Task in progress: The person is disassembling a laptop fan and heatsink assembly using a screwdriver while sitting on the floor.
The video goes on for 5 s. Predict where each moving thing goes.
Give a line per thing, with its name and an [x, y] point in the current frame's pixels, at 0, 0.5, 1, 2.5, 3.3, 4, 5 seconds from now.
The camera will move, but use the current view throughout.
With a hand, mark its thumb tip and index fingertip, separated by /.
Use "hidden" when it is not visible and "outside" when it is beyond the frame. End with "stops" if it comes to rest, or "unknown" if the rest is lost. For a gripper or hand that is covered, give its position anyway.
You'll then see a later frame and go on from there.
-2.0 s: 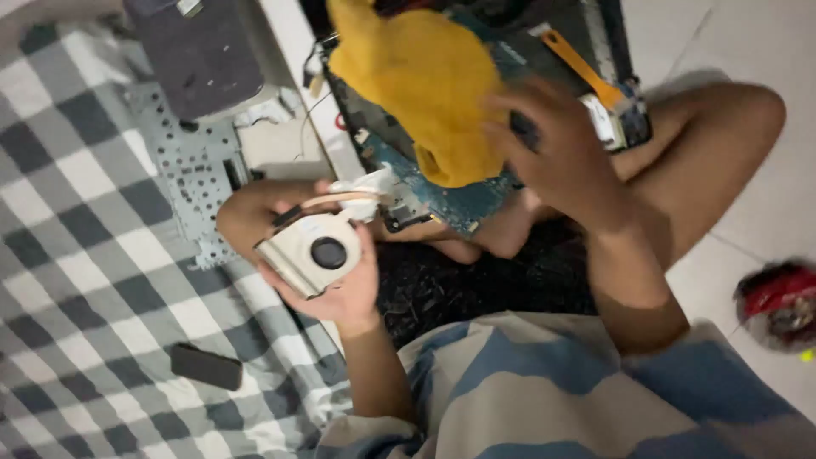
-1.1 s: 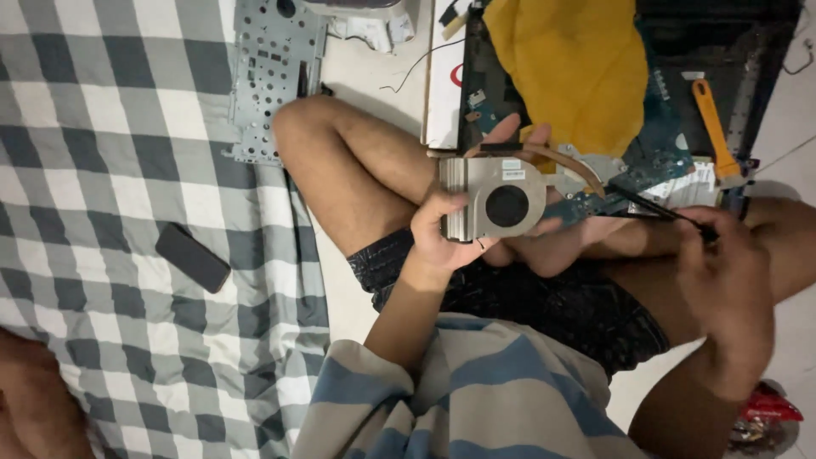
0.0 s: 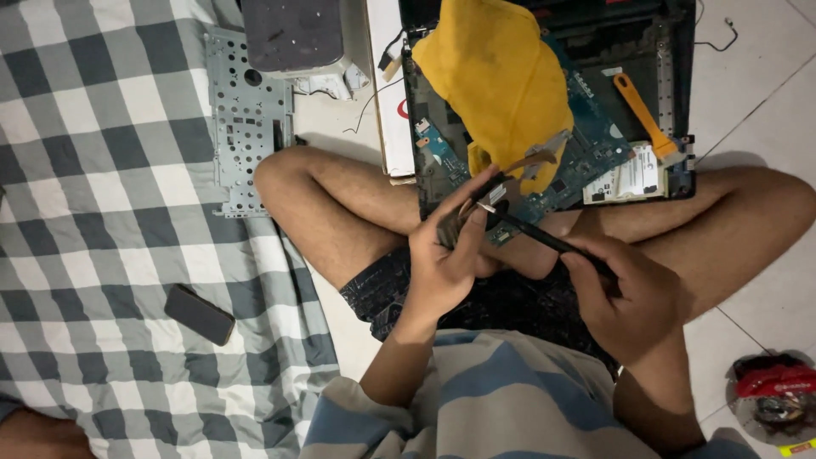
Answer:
laptop fan and heatsink assembly: [482, 207] [481, 206] [482, 208] [492, 174] [490, 170] [501, 182] [507, 196]
black screwdriver: [556, 244] [560, 244] [560, 245] [565, 227] [550, 222] [569, 223] [586, 230]
left hand: [481, 215]/[489, 173] [480, 217]/[486, 177] [479, 219]/[486, 177] [488, 180]/[500, 143] [485, 186]/[496, 144] [497, 200]/[500, 157] [509, 204]/[512, 166]
right hand: [575, 257]/[578, 234] [578, 261]/[583, 240] [577, 264]/[585, 243] [574, 242]/[575, 211] [561, 235]/[548, 212] [564, 239]/[572, 214] [586, 244]/[579, 214]

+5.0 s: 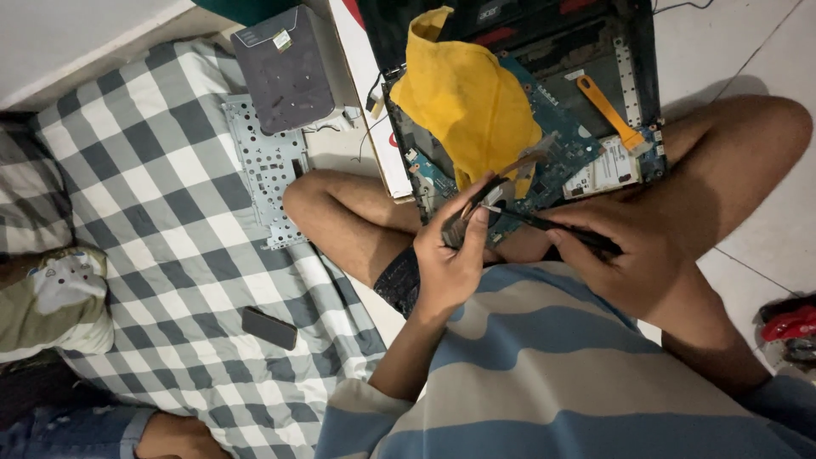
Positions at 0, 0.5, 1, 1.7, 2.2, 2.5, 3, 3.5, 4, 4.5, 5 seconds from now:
right hand: [558, 241]/[547, 215] [557, 241]/[545, 217] [558, 241]/[544, 216] [548, 244]/[541, 218] [544, 249]/[532, 217] [544, 254]/[542, 220] [539, 253]/[535, 221] [563, 259]/[550, 225] [554, 262]/[542, 225] [556, 252]/[539, 224] [548, 257]/[538, 222]

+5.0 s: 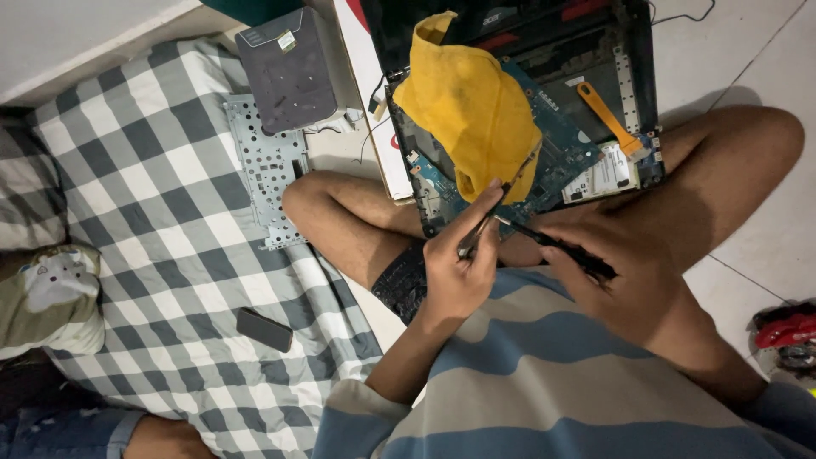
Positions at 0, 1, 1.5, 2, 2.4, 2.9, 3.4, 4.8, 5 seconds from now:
laptop fan and heatsink assembly: [491, 212] [490, 213] [484, 228] [500, 240] [483, 226] [490, 219] [484, 212] stops
black screwdriver: [555, 245] [549, 243] [621, 191] [615, 196] [652, 176] [588, 240] [557, 254] [555, 253] [563, 251]
left hand: [494, 227]/[492, 191] [493, 227]/[489, 190] [445, 208]/[453, 201] [465, 222]/[466, 219] [455, 220]/[460, 186] [464, 229]/[467, 182] [479, 232]/[478, 185] [487, 232]/[479, 185] [487, 232]/[482, 182]
right hand: [549, 259]/[540, 224] [544, 261]/[541, 226] [631, 212]/[637, 185] [580, 224]/[576, 204] [656, 212]/[680, 160] [580, 261]/[583, 229] [562, 275]/[554, 240] [564, 264]/[548, 235] [564, 265]/[555, 233]

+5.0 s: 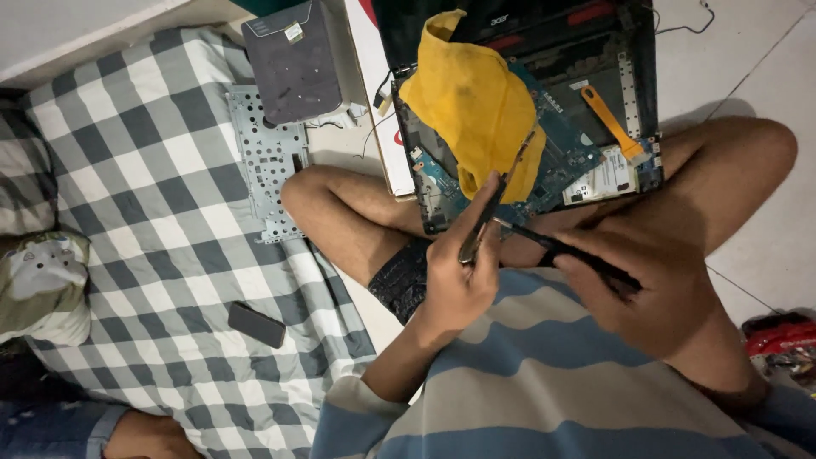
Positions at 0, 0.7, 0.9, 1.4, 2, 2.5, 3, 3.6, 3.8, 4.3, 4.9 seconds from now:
laptop fan and heatsink assembly: [488, 210] [489, 213] [489, 212] [487, 213] [487, 218] [496, 234] [490, 239] [509, 257] [490, 222] [468, 195] [481, 195]
black screwdriver: [567, 252] [562, 248] [568, 252] [557, 249] [558, 254] [624, 243] [643, 262] [674, 232] [676, 223] [625, 276] [581, 281]
left hand: [492, 232]/[489, 182] [495, 230]/[491, 182] [497, 232]/[490, 184] [491, 231]/[488, 184] [493, 234]/[489, 185] [472, 233]/[483, 211] [454, 225]/[474, 209] [476, 239]/[504, 226] [432, 254]/[477, 215] [449, 233]/[481, 212] [460, 237]/[485, 232]
right hand: [568, 266]/[560, 234] [558, 267]/[562, 243] [562, 272]/[565, 231] [553, 261]/[558, 238] [550, 270]/[557, 241] [608, 250]/[609, 230] [635, 272]/[648, 255] [630, 223]/[624, 210] [636, 205]/[631, 193] [585, 282]/[564, 258] [539, 286]/[545, 268]

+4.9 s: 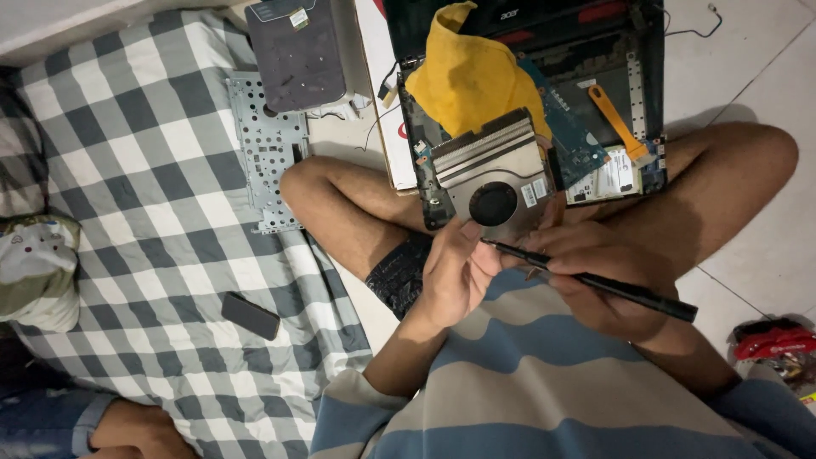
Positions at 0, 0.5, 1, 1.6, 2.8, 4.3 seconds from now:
laptop fan and heatsink assembly: [493, 189] [488, 181] [484, 166] [455, 188] [442, 190] [455, 200]
black screwdriver: [593, 279] [582, 280] [553, 257] [553, 247] stops
left hand: [469, 231]/[495, 227] [467, 219]/[488, 242] [472, 202]/[491, 204] [468, 198]/[450, 157] [452, 206]/[467, 180] [463, 215]/[481, 214]
right hand: [549, 282]/[557, 265] [543, 287]/[548, 268] [545, 272]/[525, 241] [551, 262]/[548, 237] [564, 263]/[552, 228] [544, 270]/[543, 235]

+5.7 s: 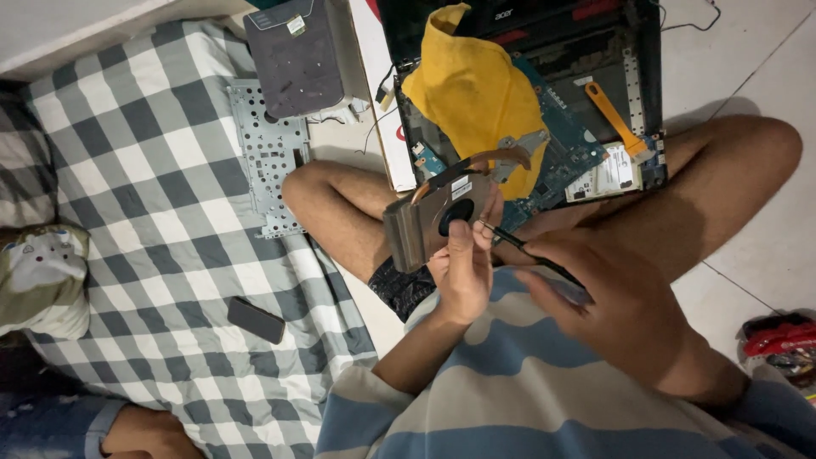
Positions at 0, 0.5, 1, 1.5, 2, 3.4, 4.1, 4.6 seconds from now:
laptop fan and heatsink assembly: [447, 214] [459, 212] [470, 193] [534, 190] [546, 194] [486, 186] [465, 159] [491, 154]
black screwdriver: [537, 259] [533, 265] [694, 202] [625, 246] hidden [588, 234] [569, 198] [554, 200]
left hand: [458, 228]/[474, 218] [465, 231]/[491, 238] [465, 224]/[480, 184] [480, 223]/[484, 202] [504, 233]/[500, 223] [488, 212]/[494, 233] [472, 173]/[458, 152] [488, 175]/[467, 142]
right hand: [529, 288]/[533, 238] [532, 283]/[520, 242] [643, 214]/[631, 199] [570, 240]/[592, 257] [571, 251]/[589, 253] [552, 249]/[539, 220] [570, 213]/[555, 188] [562, 218]/[548, 192]

